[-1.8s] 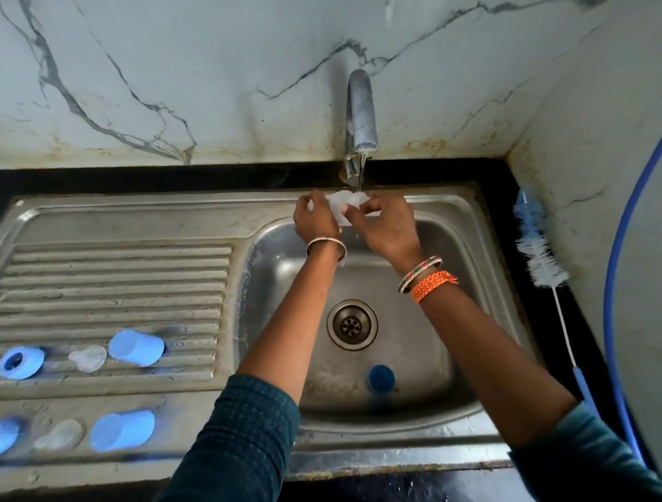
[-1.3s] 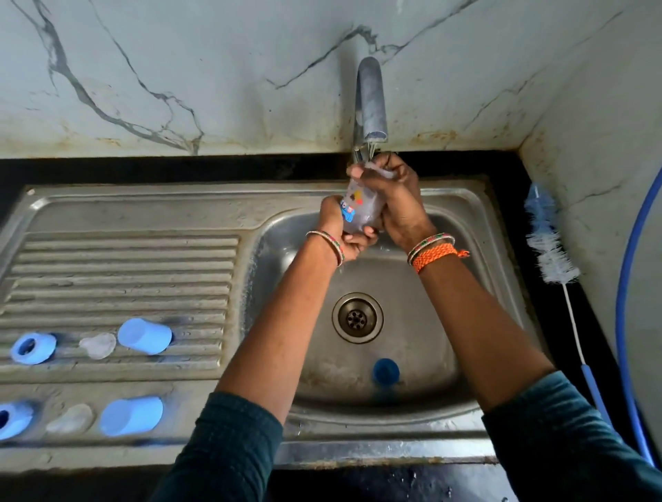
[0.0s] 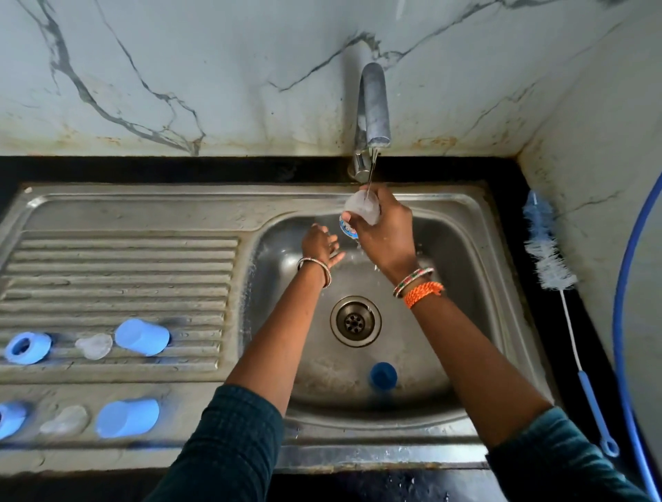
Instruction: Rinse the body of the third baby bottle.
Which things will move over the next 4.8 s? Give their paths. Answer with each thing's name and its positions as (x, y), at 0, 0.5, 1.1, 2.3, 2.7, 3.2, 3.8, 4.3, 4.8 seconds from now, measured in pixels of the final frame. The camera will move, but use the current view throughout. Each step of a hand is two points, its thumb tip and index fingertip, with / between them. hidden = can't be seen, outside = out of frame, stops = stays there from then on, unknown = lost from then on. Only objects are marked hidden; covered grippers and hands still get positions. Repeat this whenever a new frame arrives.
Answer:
clear baby bottle body with cartoon print: (359, 212) (353, 229) (365, 218) (347, 220) (347, 212) (351, 212) (349, 232) (351, 250) (338, 246)
left hand: (322, 226)/(335, 228) (301, 246)/(307, 245) (324, 221)/(340, 227) (336, 211)/(353, 228) (330, 196)/(356, 216) (335, 199)/(346, 210) (339, 228)/(361, 243) (309, 248)/(318, 247) (311, 252)/(320, 252)
right hand: (347, 211)/(365, 191) (339, 234)/(353, 223) (366, 206)/(345, 218) (342, 197)/(362, 197) (349, 224)/(352, 219) (360, 198)/(370, 222) (343, 209)/(354, 210) (341, 233)/(353, 215) (334, 226)/(345, 209)

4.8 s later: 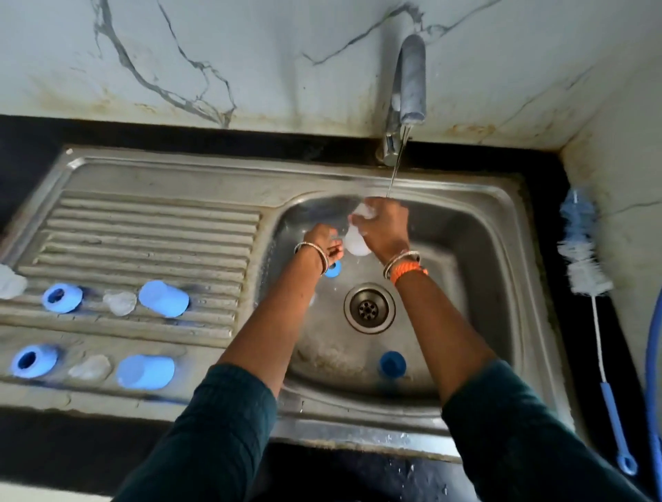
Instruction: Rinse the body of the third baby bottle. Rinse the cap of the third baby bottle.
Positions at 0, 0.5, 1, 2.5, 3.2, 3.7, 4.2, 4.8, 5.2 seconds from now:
clear baby bottle body with cartoon print: (359, 231) (368, 221) (379, 231) (19, 228) (28, 228) (28, 228) (28, 228) hidden hidden
blue screw ring cap: (332, 268) (332, 268) (332, 268) (332, 268) (332, 268) (330, 269) (362, 226) (393, 216) (394, 212)
left hand: (331, 236)/(341, 236) (371, 203)/(366, 203) (381, 212)/(378, 217) outside outside (308, 223)/(308, 224) (342, 225)/(350, 225) (385, 205)/(389, 208) (387, 207)/(390, 212)
right hand: (357, 210)/(370, 195) (388, 216)/(379, 217) (381, 203)/(370, 219) outside/(16, 212) outside/(2, 169) (325, 272)/(331, 263) (350, 236)/(364, 216) (388, 190)/(385, 214) (393, 183)/(389, 210)

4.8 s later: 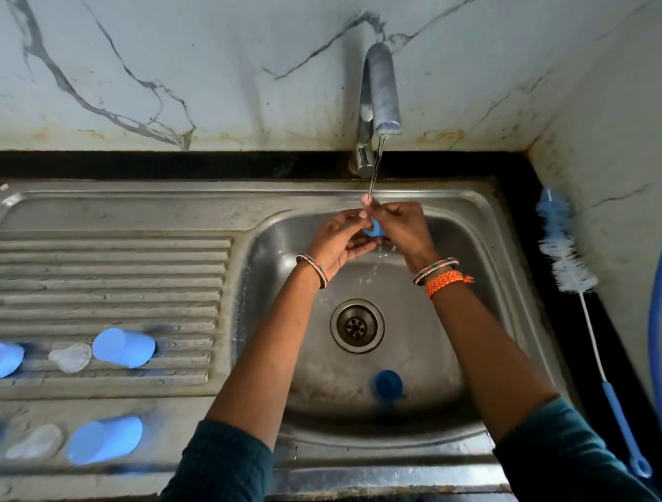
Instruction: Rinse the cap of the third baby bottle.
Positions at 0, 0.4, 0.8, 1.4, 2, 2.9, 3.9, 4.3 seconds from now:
blue screw ring cap: (373, 227) (374, 222) (370, 220) (362, 207) (376, 217) (364, 197) (363, 209) (360, 202)
left hand: (364, 216)/(369, 218) (366, 217)/(370, 222) (362, 209)/(364, 212) (355, 211)/(363, 229) (362, 210)/(367, 209) (356, 208)/(373, 203) (357, 189)/(370, 233) (354, 201)/(364, 197)
right hand: (366, 200)/(365, 225) (370, 192)/(368, 220) (365, 188)/(362, 215) (367, 200)/(359, 207) (372, 179)/(372, 208) (363, 198)/(368, 200) (382, 231)/(369, 219) (364, 220)/(363, 211)

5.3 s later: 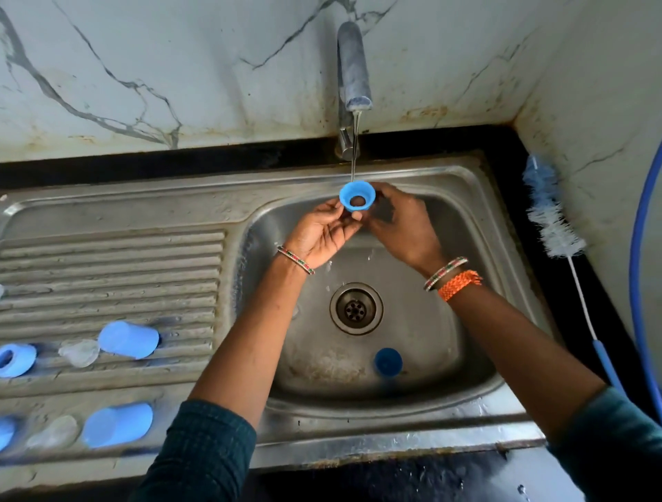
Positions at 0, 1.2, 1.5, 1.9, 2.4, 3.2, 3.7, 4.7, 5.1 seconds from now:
blue screw ring cap: (357, 196) (350, 176) (353, 185) (347, 182) (352, 169) (347, 186) (358, 193) (355, 201) (347, 190)
left hand: (344, 209)/(362, 199) (342, 176)/(341, 193) (345, 178)/(344, 164) (346, 176)/(338, 176) (354, 178)/(346, 210) (338, 182)/(347, 187) (357, 208)/(359, 198) (356, 205)/(360, 198) (306, 216)/(317, 212)
right hand: (353, 214)/(361, 184) (352, 188)/(349, 163) (347, 148)/(344, 190) (343, 155)/(356, 193) (352, 160)/(340, 157) (339, 203)/(340, 171) (349, 177)/(350, 191) (345, 180)/(342, 178) (350, 187)/(339, 182)

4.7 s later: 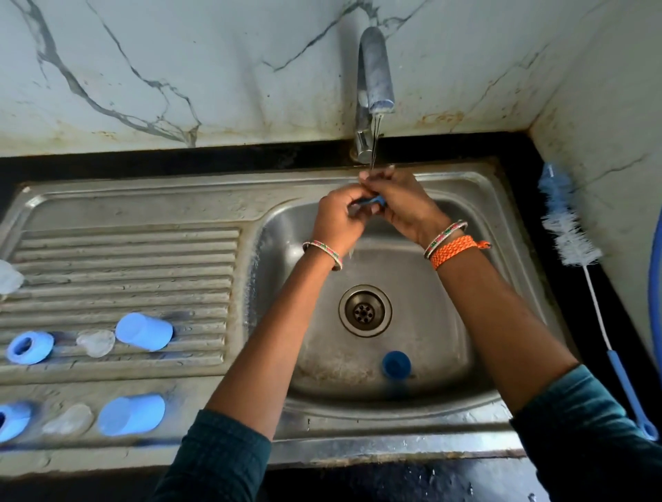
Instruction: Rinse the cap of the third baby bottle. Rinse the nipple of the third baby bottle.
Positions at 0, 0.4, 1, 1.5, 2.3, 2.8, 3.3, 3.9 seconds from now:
blue screw ring cap: (370, 203) (363, 192) (349, 238) (256, 252) (49, 290) stops
clear silicone bottle nipple: (300, 309) (300, 309) (300, 309) (300, 309) (300, 309) (300, 309) (302, 303) (359, 192)
left hand: (371, 207)/(375, 201) (321, 216)/(332, 213) (343, 248)/(347, 240) (198, 272)/(214, 261) outside (180, 229)/(181, 235) (289, 257)/(295, 259) (359, 193)/(370, 199)
right hand: (361, 182)/(359, 180) (366, 189)/(355, 184) (332, 220)/(350, 207) (246, 266)/(263, 245) (53, 297)/(42, 282) (261, 244)/(254, 235) (300, 313)/(300, 304) (357, 185)/(362, 193)

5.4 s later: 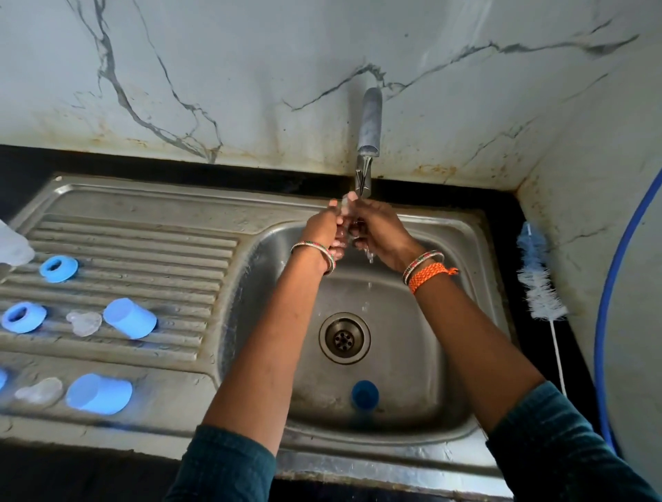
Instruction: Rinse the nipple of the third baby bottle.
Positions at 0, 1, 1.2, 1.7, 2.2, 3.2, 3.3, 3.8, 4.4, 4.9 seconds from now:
clear silicone bottle nipple: (345, 207) (356, 213) (357, 205) (352, 219) (352, 261) (350, 238) (349, 258) (349, 244) (347, 252) (350, 226)
left hand: (334, 200)/(340, 221) (349, 202)/(354, 214) (348, 208)/(353, 212) (348, 240)/(347, 216) (316, 268)/(324, 256) (320, 276)/(331, 268) (322, 276)/(334, 268) (320, 276)/(331, 269) (327, 273)/(336, 269) (333, 265)/(341, 259)
right hand: (347, 195)/(341, 214) (360, 188)/(351, 218) (349, 197)/(350, 212) (342, 223)/(349, 209) (344, 259)/(349, 252) (338, 247)/(350, 238) (338, 267)/(346, 259) (339, 255)/(348, 244) (341, 249)/(349, 243) (340, 228)/(349, 217)

